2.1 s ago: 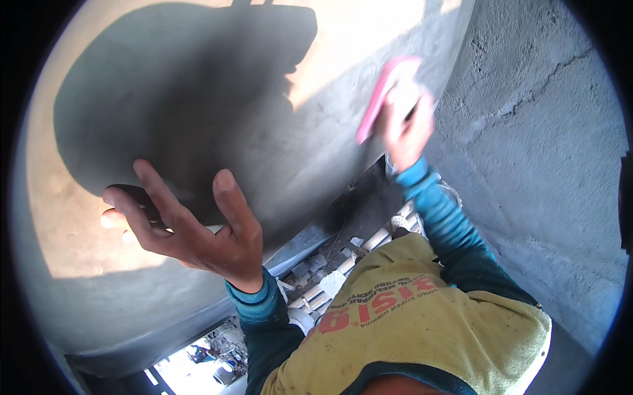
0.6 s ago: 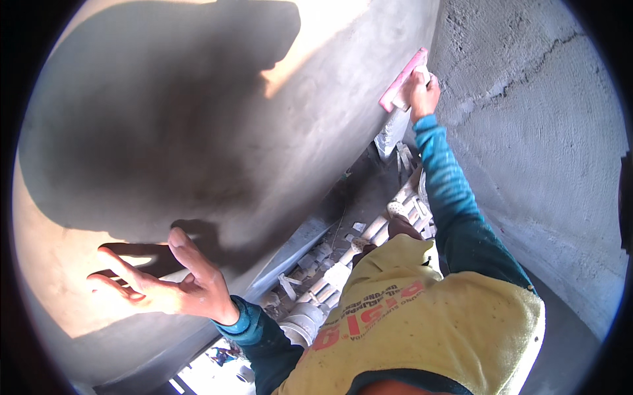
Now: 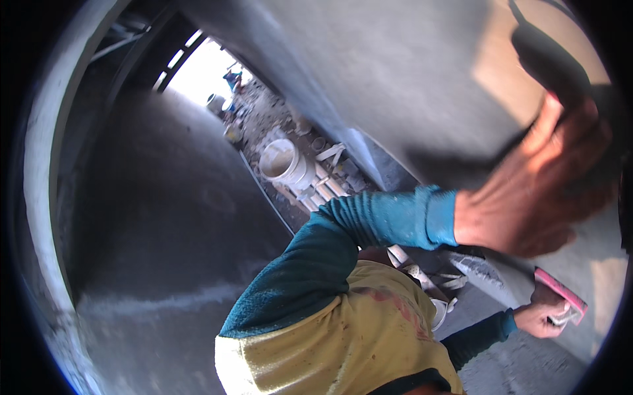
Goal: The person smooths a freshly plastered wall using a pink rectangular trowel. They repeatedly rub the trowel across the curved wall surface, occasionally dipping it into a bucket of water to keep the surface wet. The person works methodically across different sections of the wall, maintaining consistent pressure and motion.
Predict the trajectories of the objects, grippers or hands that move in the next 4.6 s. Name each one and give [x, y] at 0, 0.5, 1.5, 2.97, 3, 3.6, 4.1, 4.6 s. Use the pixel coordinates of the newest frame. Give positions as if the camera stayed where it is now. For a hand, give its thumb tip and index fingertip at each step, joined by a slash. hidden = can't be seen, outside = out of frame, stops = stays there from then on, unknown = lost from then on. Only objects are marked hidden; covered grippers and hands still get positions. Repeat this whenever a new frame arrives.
pink rectangular trowel: [561, 296] [553, 178] [415, 103] [359, 85] [368, 100] [406, 111] [366, 82] [376, 75]
left hand: [554, 231]/[600, 200] [443, 179]/[452, 130] [419, 117]/[408, 107] [355, 69]/[344, 68] [366, 89]/[355, 88] [398, 102]/[389, 99] [360, 77]/[353, 77] [374, 73]/[362, 68]
right hand: [566, 307]/[564, 315] [546, 185]/[582, 199] [418, 150]/[426, 127] [447, 154]/[446, 129] [441, 154]/[439, 129] [451, 157]/[449, 133] [403, 124]/[402, 103] [409, 82]/[408, 57]

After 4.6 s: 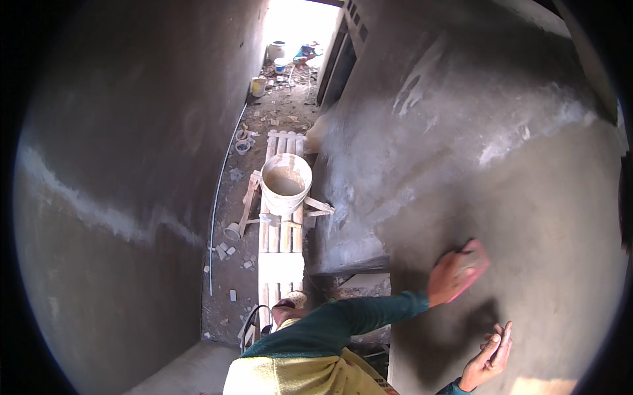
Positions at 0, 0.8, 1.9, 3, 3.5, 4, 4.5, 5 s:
pink rectangular trowel: [469, 268] [448, 228] [354, 293] [313, 286] [312, 289] [331, 291] [333, 286] [344, 266]
left hand: [470, 265]/[466, 249] [449, 227]/[441, 219] [352, 290]/[346, 291] [308, 283]/[308, 286] [308, 285]/[307, 288] [328, 286]/[325, 287] [332, 277]/[329, 279] [344, 257]/[344, 258]
right hand: [498, 337]/[511, 320] [501, 325]/[513, 308] [398, 309]/[398, 297] [326, 341]/[331, 332] [321, 339]/[326, 331] [328, 343]/[335, 334] [318, 339]/[329, 334] [325, 320]/[340, 313]

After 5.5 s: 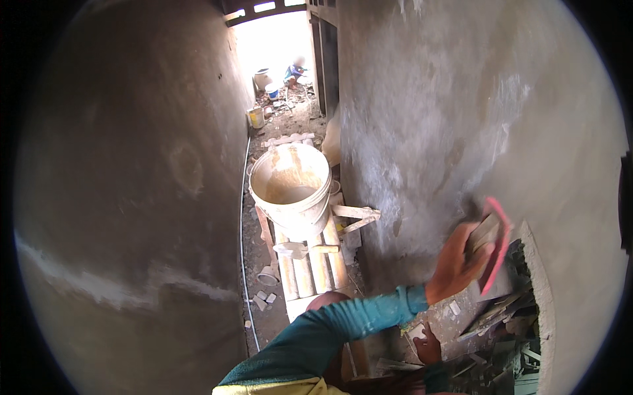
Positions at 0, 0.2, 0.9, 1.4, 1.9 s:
pink rectangular trowel: [493, 242] [508, 232] [593, 232] hidden hidden
left hand: [489, 249]/[481, 226] [498, 237]/[492, 214] [584, 248]/[586, 218] [599, 302]/[606, 268] [589, 333]/[600, 306]
right hand: [413, 340]/[427, 322] [419, 328]/[432, 309] [465, 358]/[478, 336] [562, 350]/[585, 335] unknown

